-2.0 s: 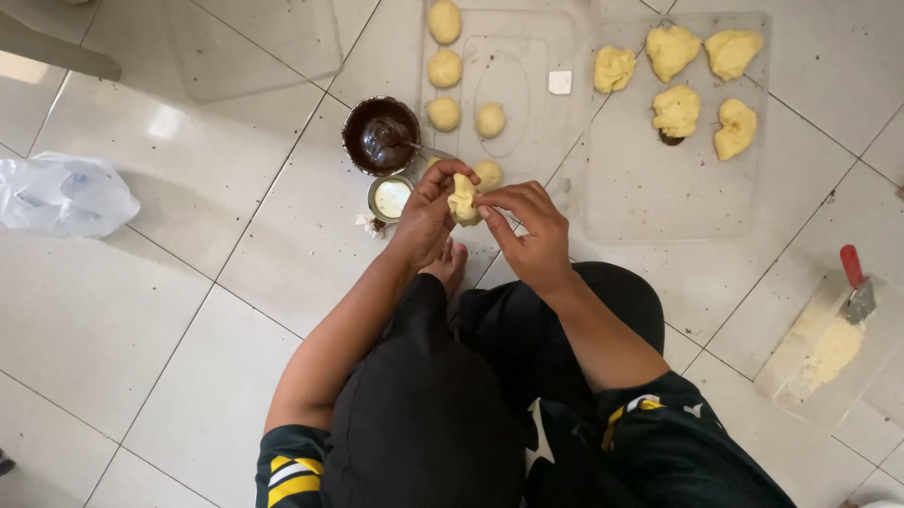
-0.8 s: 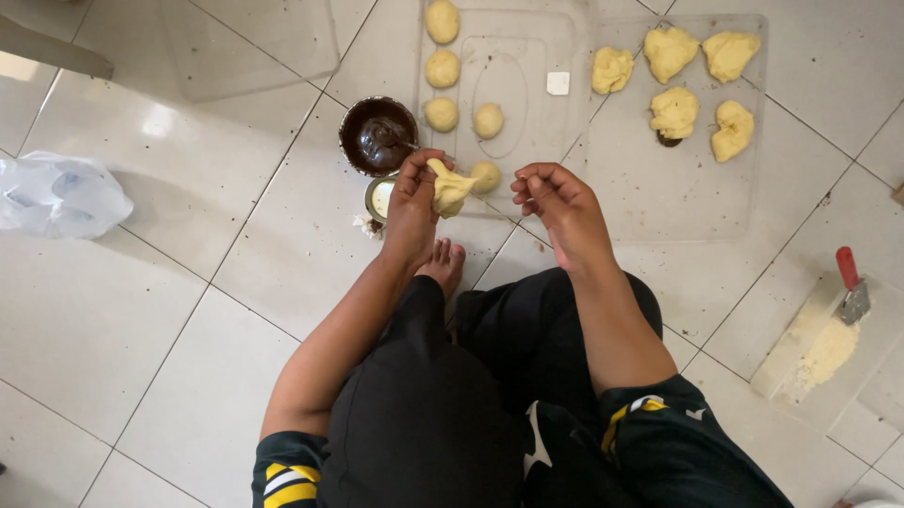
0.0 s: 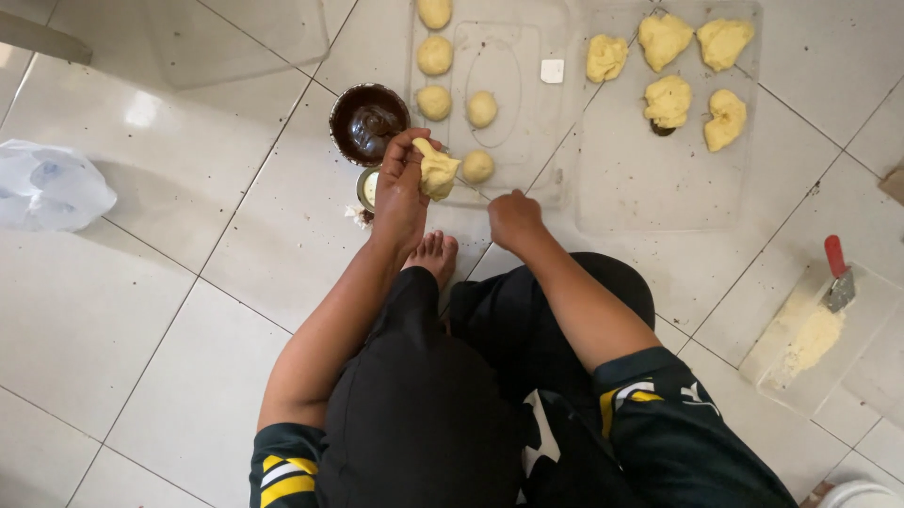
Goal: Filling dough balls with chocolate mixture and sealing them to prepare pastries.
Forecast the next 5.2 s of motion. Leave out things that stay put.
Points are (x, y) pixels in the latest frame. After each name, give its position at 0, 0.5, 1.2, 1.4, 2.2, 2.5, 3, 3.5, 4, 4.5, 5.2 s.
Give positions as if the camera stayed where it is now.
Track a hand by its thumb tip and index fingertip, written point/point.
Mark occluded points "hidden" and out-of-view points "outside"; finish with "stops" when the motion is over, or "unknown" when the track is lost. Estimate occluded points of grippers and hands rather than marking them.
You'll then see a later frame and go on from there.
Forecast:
yellow dough piece: (436, 171) (433, 171) (460, 172) (474, 172) (476, 190) (461, 181) (462, 165) (484, 170) (478, 173) (483, 184) (476, 182)
left hand: (415, 146)/(423, 131) (410, 147)/(417, 131) (449, 170)/(455, 156) (440, 161)/(445, 146) (450, 176)/(461, 176) (434, 159)/(454, 155) (408, 150)/(434, 140) (443, 166)/(476, 151) (454, 175)/(482, 159) (464, 177)/(481, 156) (473, 178)/(475, 156)
right hand: (502, 225)/(502, 224) (487, 230)/(487, 234) (455, 197)/(468, 165) (498, 166)/(495, 151) (519, 186)/(507, 166) (468, 228)/(465, 176) (516, 173)/(501, 167) (498, 171)/(500, 148) (493, 188)/(470, 183) (492, 167)/(500, 168) (477, 160)/(488, 161)

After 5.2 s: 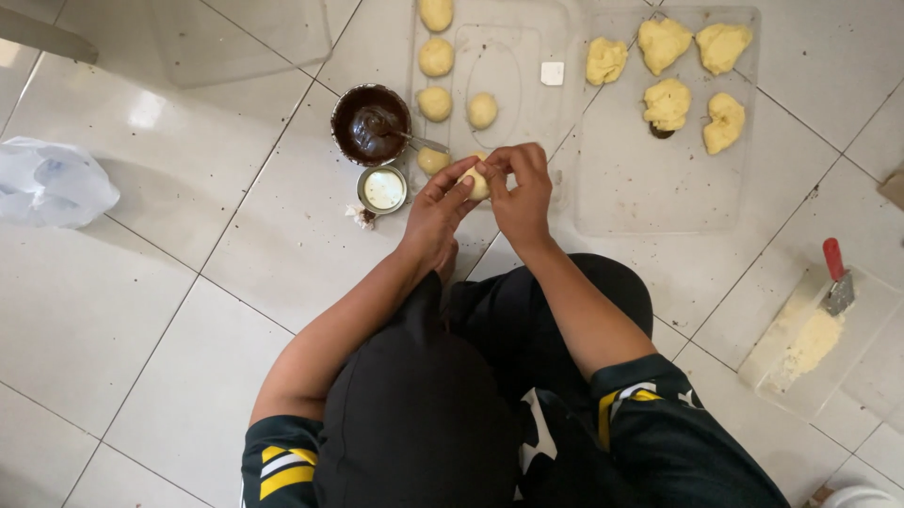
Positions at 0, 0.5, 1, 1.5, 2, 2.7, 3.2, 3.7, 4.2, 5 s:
yellow dough piece: (475, 183) (470, 176) (442, 204) (462, 210) (443, 189) (461, 202) (477, 204) (462, 182) (473, 174) (461, 191)
left hand: (471, 179)/(473, 157) (442, 156)/(470, 157) (411, 156)/(433, 194) (446, 164)/(449, 210) (404, 150)/(432, 175) (431, 163)/(454, 192) (471, 171)/(483, 189) (411, 141)/(438, 167) (433, 156)/(446, 155) (443, 159)/(460, 152)
right hand: (475, 161)/(486, 162) (445, 166)/(468, 179) (459, 162)/(446, 188) (496, 145)/(477, 192) (456, 181)/(454, 172) (504, 169)/(472, 176) (495, 159)/(478, 204) (486, 163)/(483, 167) (501, 169)/(500, 154) (464, 185)/(474, 162)

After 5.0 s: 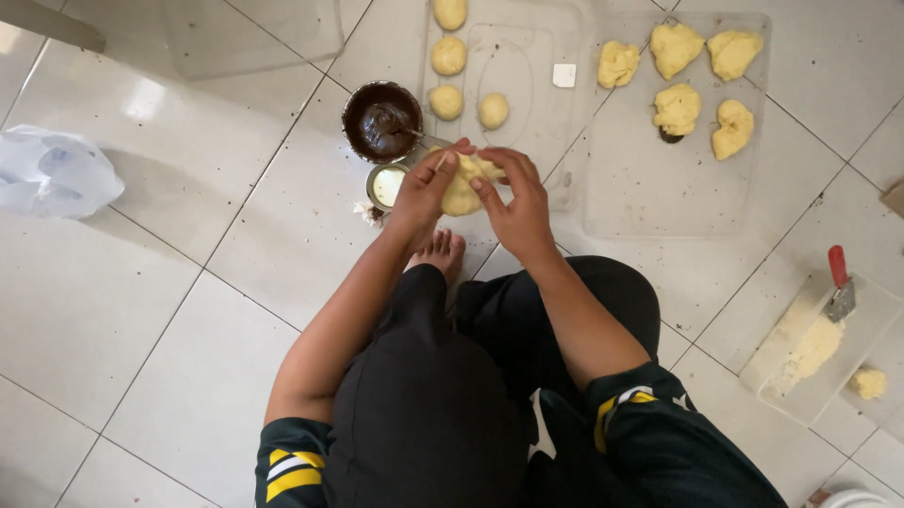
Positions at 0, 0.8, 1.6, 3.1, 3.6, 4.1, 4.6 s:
yellow dough piece: (466, 185) (466, 188) (413, 153) (317, 148) (360, 139) (364, 141) (365, 146)
metal spoon: (418, 134) (418, 134) (418, 134) (387, 158) (316, 167) (317, 169) (340, 171)
left hand: (449, 153)/(465, 146) (462, 164)/(469, 163) (392, 132)/(401, 122) (286, 140)/(296, 125) (326, 131)/(342, 113) (329, 133)/(346, 114) (332, 135)/(351, 117)
right hand: (470, 180)/(481, 156) (486, 159)/(475, 160) (482, 164)/(492, 144) (465, 149)/(450, 149) (450, 156)/(433, 151) (438, 175)/(426, 166) (436, 179)/(425, 171)

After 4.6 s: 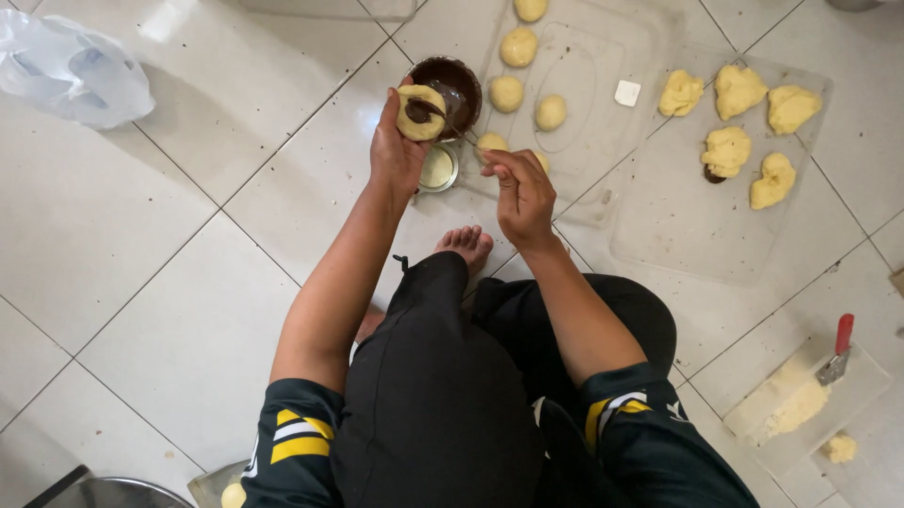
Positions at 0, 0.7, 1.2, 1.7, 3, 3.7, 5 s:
yellow dough piece: (420, 113) (416, 111) (410, 109) (466, 136) (485, 145) (517, 155) (521, 165)
metal spoon: (460, 133) (472, 129) (503, 115) stops
left hand: (390, 93)/(411, 80) (390, 92)/(408, 79) (382, 91)/(401, 78) (446, 110)/(462, 101) (446, 119)/(465, 110) (495, 131)/(529, 121) (510, 157)/(526, 135)
right hand: (496, 163)/(486, 153) (514, 152)/(500, 144) (562, 134)/(535, 125) (533, 146)/(543, 115) (544, 160)/(527, 150) (520, 155)/(547, 123) (538, 163)/(533, 156)

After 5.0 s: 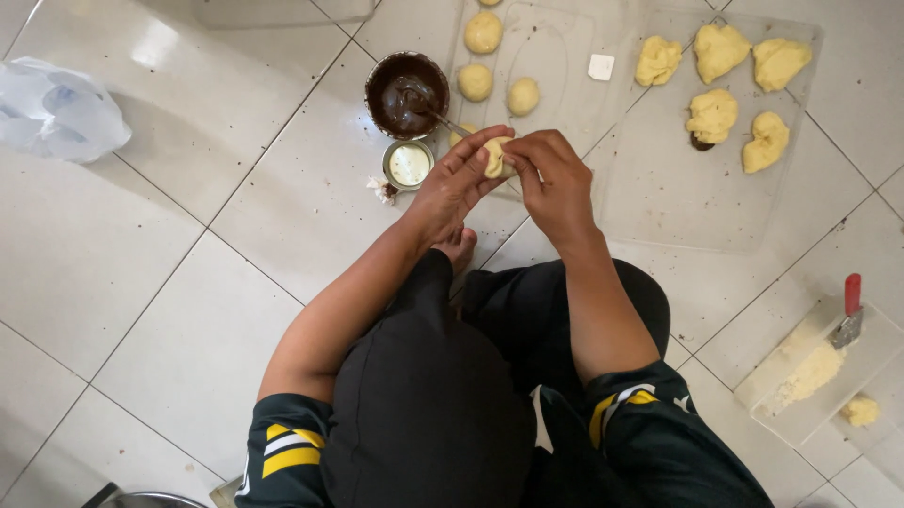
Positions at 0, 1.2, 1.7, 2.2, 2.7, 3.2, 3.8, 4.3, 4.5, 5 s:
left hand: (483, 149)/(499, 124) (479, 146)/(494, 133) (477, 152)/(483, 131) (484, 158)/(483, 148) (462, 145)/(484, 137) (478, 158)/(481, 132) (485, 167)/(498, 139) (480, 159)/(485, 132) stops
right hand: (509, 153)/(503, 147) (491, 150)/(496, 122) (486, 166)/(503, 125) (506, 156)/(492, 152) (485, 171)/(512, 129) (501, 163)/(489, 151) (499, 174)/(495, 158) (496, 164)/(490, 141) (499, 159)/(516, 118) (504, 158)/(498, 156)

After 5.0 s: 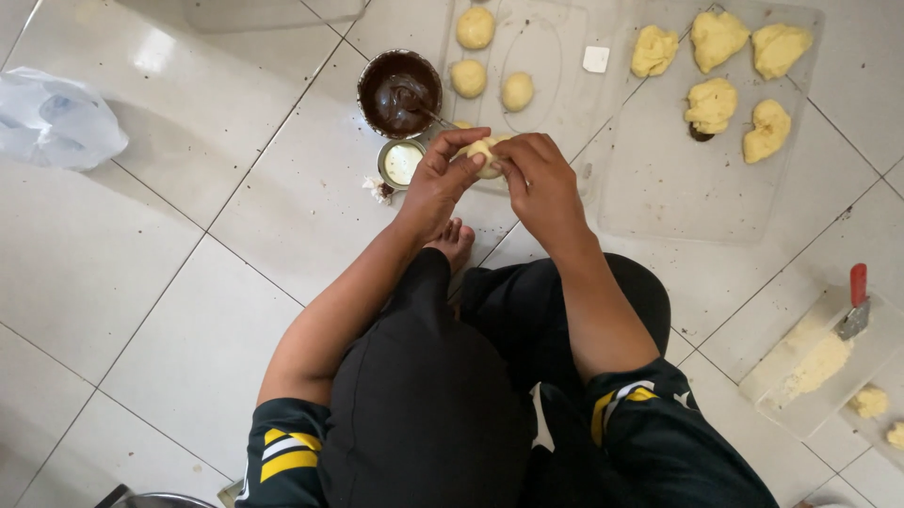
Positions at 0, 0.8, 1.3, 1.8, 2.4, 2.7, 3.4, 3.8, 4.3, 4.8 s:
yellow dough piece: (483, 158) (499, 180) (493, 169) (493, 174) (490, 158) (486, 150) (493, 168) (496, 183) (485, 170) (474, 161)
left hand: (477, 158)/(478, 131) (482, 169)/(503, 148) (479, 163)/(499, 142) (474, 162)/(502, 145) (475, 153)/(491, 127) (473, 152)/(482, 125) (493, 178)/(498, 135) (489, 183)/(506, 152) (483, 179)/(499, 140) (475, 161)/(484, 130)
right hand: (496, 153)/(490, 151) (524, 164)/(500, 164) (512, 163)/(488, 157) (518, 164)/(494, 165) (503, 161)/(494, 156) (483, 172)/(481, 156) (518, 161)/(494, 165) (509, 170)/(488, 173) (529, 154)/(509, 144) (527, 149)/(511, 145)

